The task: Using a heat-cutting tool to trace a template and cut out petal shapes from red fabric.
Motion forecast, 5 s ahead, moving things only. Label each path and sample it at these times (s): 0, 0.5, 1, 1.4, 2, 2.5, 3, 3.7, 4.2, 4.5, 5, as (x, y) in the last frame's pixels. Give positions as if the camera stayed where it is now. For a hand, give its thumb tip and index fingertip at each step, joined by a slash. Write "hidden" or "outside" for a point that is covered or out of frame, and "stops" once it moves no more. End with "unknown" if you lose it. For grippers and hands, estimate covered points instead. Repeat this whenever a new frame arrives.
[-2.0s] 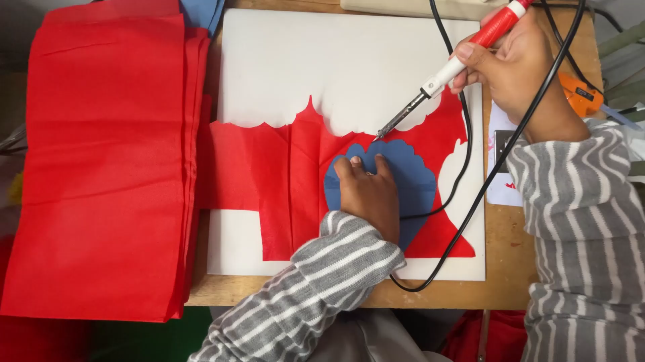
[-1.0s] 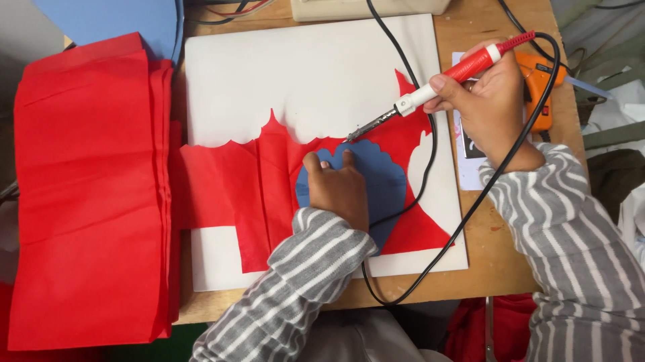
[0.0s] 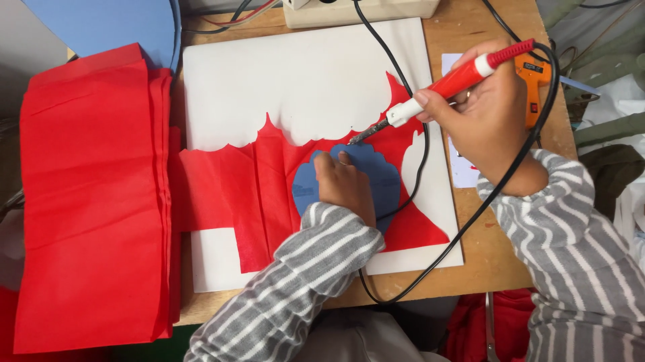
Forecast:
red and white soldering iron: (428, 98) (412, 71) (408, 69) (419, 66) (445, 99) (457, 116) (466, 133) (448, 134) (453, 139) (462, 141) (453, 136)
left hand: (353, 184)/(341, 157) (340, 174)/(334, 163) (338, 170)/(336, 165) (340, 170)/(338, 164) (344, 170)/(341, 161) (345, 167)/(342, 161) (347, 165)/(342, 160) (352, 171)/(360, 162) (354, 169)/(361, 161) (353, 173)/(361, 158) (354, 172)/(362, 155)
right hand: (420, 92)/(459, 70) (402, 72)/(433, 38) (401, 66)/(433, 33) (415, 61)/(445, 28) (440, 94)/(481, 72) (458, 108)/(504, 92) (463, 124)/(510, 117) (441, 125)/(492, 117) (448, 127)/(499, 123) (457, 130)/(506, 127) (451, 126)/(497, 121)

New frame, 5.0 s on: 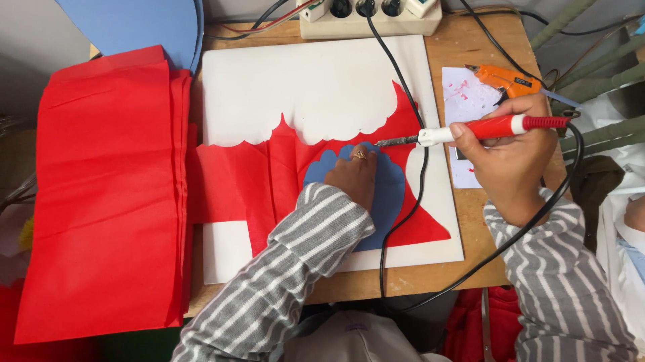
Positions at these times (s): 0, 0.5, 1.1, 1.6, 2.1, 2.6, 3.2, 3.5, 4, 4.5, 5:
red and white soldering iron: (458, 132) (458, 129) (459, 128) (464, 133) (463, 128) (469, 133) (459, 160) (456, 167) (455, 122) (470, 135) (469, 163)
right hand: (455, 123)/(497, 118) (454, 118)/(497, 114) (454, 118)/(497, 113) (459, 124)/(499, 122) (457, 117)/(500, 112) (466, 122)/(509, 118) (454, 151)/(497, 157) (451, 158)/(493, 164) (448, 115)/(489, 98) (464, 127)/(505, 120) (465, 154)/(510, 153)

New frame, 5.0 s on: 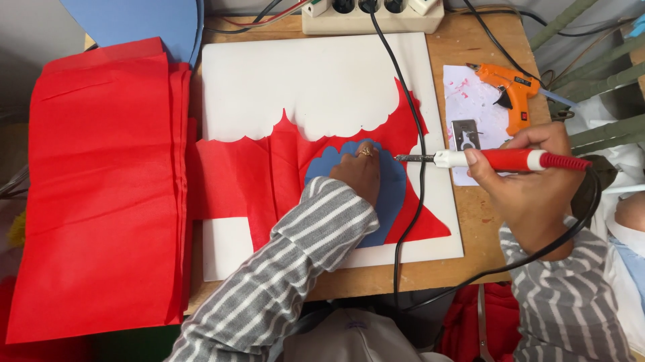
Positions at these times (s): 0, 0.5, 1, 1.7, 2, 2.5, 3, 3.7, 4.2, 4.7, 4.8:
red and white soldering iron: (475, 159) (465, 162) (475, 155) (492, 182) (476, 198) (469, 222) (466, 251) (444, 256) (435, 278) (425, 296) (423, 294)
left hand: (369, 159)/(365, 157) (372, 184)/(385, 171) (371, 184)/(385, 168) (374, 183)/(382, 168) (374, 197)/(387, 177) (382, 197)/(394, 178) (383, 195)/(395, 177) (375, 204)/(385, 200) (373, 208)/(386, 200) stops
right hand: (471, 150)/(516, 149) (461, 153)/(504, 154) (469, 147)/(516, 142) (489, 174)/(536, 175) (468, 191)/(509, 193) (466, 207)/(485, 226) (462, 244)/(476, 256) (443, 246)/(462, 268) (432, 268)/(451, 289) (423, 287)/(443, 305) (420, 286)/(439, 305)

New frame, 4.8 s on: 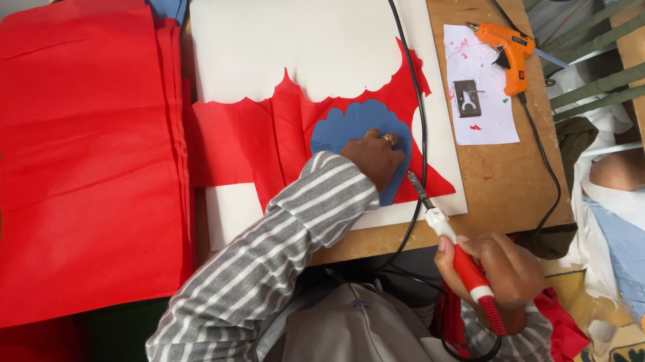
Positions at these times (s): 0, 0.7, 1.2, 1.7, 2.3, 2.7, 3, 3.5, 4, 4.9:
red and white soldering iron: (450, 240) (428, 253) (421, 271) (437, 292) (504, 154) (486, 146) stops
left hand: (382, 175)/(392, 163) (383, 176)/(393, 164) (383, 177)/(392, 165) (374, 187)/(396, 160) (369, 174)/(375, 173) (368, 175)/(372, 176) (341, 195)/(346, 172) (327, 235)/(327, 208) (329, 228)/(323, 206) (340, 235)/(333, 206)
right hand: (444, 235)/(464, 251) (418, 245)/(440, 262) (408, 269)/(432, 278) (430, 290)/(440, 289) (494, 163)/(508, 150) (487, 168)/(477, 148) (518, 166)/(485, 150) (358, 214)/(353, 179) (362, 203)/(360, 185) (359, 220)/(348, 195)

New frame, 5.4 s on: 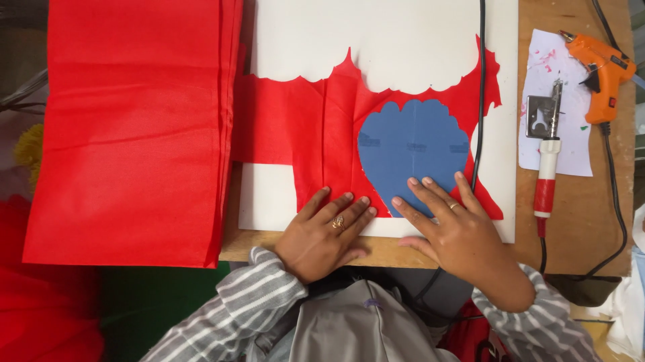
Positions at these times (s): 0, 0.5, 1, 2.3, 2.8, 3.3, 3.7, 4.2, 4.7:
red and white soldering iron: (546, 176) (546, 176) (546, 176) hidden (404, 93) (402, 88) (402, 89) (387, 105) (372, 111)
left hand: (370, 254)/(372, 209) (371, 248)/(369, 196) (383, 245)/(368, 198) (440, 189)/(435, 165) (438, 187)/(432, 162) (440, 187)/(433, 163) (432, 189)/(432, 165) (439, 190)/(432, 166) (431, 189)/(432, 165)
right hand: (397, 242)/(393, 202) (391, 200)/(376, 169) (393, 202)/(381, 166) unknown

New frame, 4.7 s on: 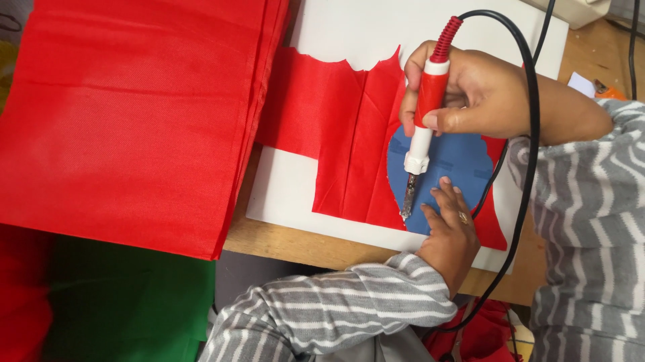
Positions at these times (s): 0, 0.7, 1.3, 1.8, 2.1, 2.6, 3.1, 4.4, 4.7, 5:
red and white soldering iron: (424, 126) (395, 111) (393, 119) (392, 103) (394, 89) (390, 94) (391, 94) (389, 96) (399, 67) (392, 102)
left hand: (446, 212)/(453, 188) (437, 216)/(447, 188) (371, 186)/(378, 166) (364, 207)/(370, 189) (362, 211)/(367, 193) (362, 215)/(366, 197) (443, 212)/(448, 189) (449, 217)/(454, 195) stops
right hand: (423, 124)/(419, 94) (392, 112)/(385, 91) (389, 119)/(380, 99) (387, 104)/(376, 84) (390, 88)/(378, 66) (385, 94)/(373, 73) (386, 95)/(375, 75) (384, 98)/(371, 77) (397, 66)/(387, 34) (387, 103)/(374, 81)

